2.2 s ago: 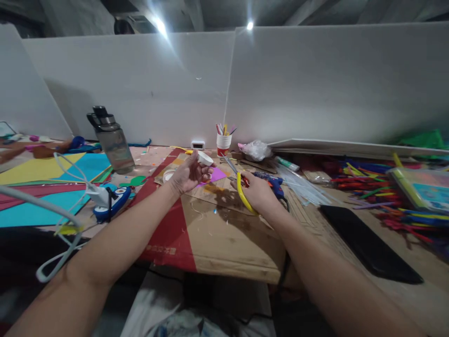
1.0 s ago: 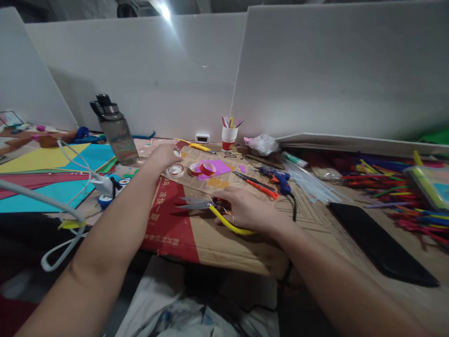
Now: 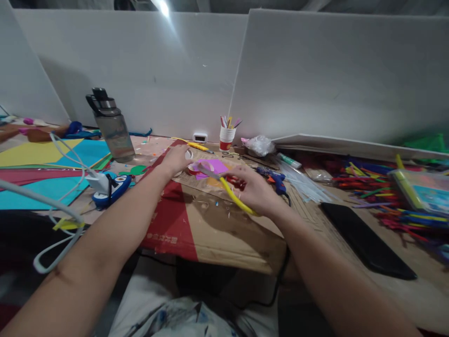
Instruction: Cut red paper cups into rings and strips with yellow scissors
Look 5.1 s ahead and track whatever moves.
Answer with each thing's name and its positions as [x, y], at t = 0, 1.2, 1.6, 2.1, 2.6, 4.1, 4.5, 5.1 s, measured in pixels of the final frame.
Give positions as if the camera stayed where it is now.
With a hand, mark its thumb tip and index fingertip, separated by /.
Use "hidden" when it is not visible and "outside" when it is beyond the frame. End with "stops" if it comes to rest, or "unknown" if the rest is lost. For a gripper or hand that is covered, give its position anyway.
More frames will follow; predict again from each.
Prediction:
yellow-handled scissors: [221, 179] [255, 157] [253, 158] [260, 156] [258, 155] [247, 161] stops
red paper cup ring: [207, 167] [207, 167] [207, 167] [207, 167] hidden [222, 172] [225, 171] [234, 165]
left hand: [192, 163]/[193, 151] [234, 186]/[237, 177] [246, 205]/[255, 232] [250, 245]/[264, 226] [228, 195]/[217, 199] [229, 180]/[224, 166] [236, 172]/[233, 166] [228, 164]/[218, 161]
right hand: [225, 188]/[219, 177] [245, 161]/[249, 158] [244, 163]/[248, 160] [252, 157]/[255, 156] [248, 158]/[253, 157] [235, 168]/[239, 164] [231, 174]/[234, 165] [233, 171]/[243, 158]

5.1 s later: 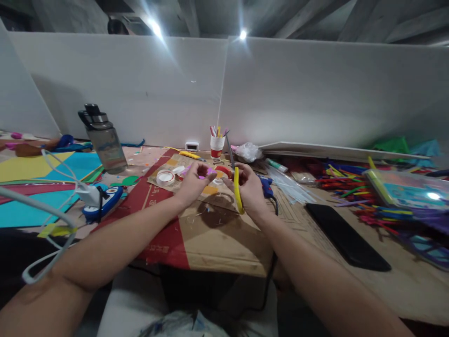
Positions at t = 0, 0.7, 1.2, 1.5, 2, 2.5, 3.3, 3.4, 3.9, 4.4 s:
yellow-handled scissors: [235, 170] [234, 172] [234, 172] [241, 167] [235, 171] [236, 169] [239, 169] [239, 170] [233, 170] [224, 178]
red paper cup ring: [222, 173] [221, 173] [213, 172] [211, 172] [218, 172] [219, 174] [231, 185] [226, 185] [211, 176] [200, 164]
left hand: [218, 173]/[208, 170] [220, 172]/[209, 167] [218, 171]/[217, 166] [212, 167]/[217, 166] [221, 176]/[224, 172] [220, 176]/[219, 175] [222, 174]/[224, 172] [221, 172]/[224, 172] [217, 171]/[214, 171] [203, 158]/[198, 154]
right hand: [221, 179]/[231, 166] [220, 181]/[229, 166] [218, 183]/[226, 169] [225, 174]/[234, 165] [219, 179]/[229, 167] [222, 177]/[229, 168] [227, 178]/[231, 171] [226, 179]/[229, 172] [221, 176]/[222, 171] [215, 187]/[218, 186]

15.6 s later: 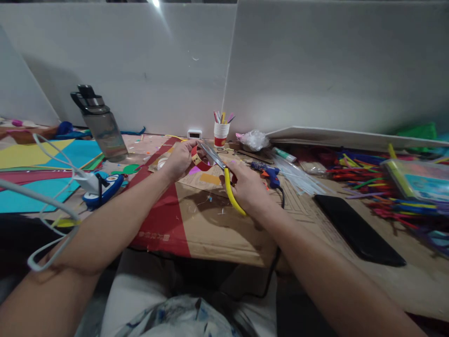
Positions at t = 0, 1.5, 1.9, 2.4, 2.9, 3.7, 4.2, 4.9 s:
left hand: [212, 149]/[207, 148] [211, 148]/[204, 149] [211, 150]/[205, 150] [212, 148]/[204, 149] [213, 153]/[204, 154] [212, 150]/[208, 148] [213, 153]/[210, 157] [212, 151]/[204, 152]

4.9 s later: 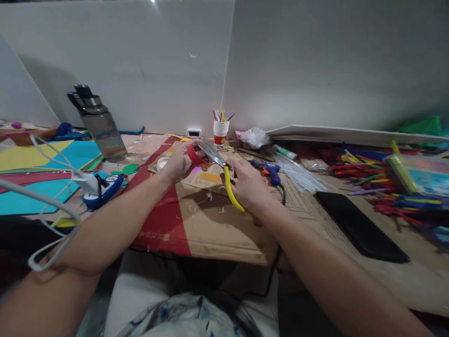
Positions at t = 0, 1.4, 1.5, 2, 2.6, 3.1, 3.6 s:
red paper cup ring: [197, 154] [195, 154] [195, 153] [193, 151] [191, 148] [188, 147] [193, 157]
left hand: [212, 149]/[204, 151] [211, 147]/[202, 148] [211, 147]/[203, 149] [205, 137]/[199, 142] [205, 137]/[200, 146] [201, 136]/[196, 140] [205, 146]/[209, 152]
right hand: [224, 176]/[222, 165] [226, 175]/[225, 166] [226, 175]/[225, 167] [227, 174]/[225, 169] [228, 175]/[224, 170] [228, 176]/[223, 175] [230, 175]/[228, 161]

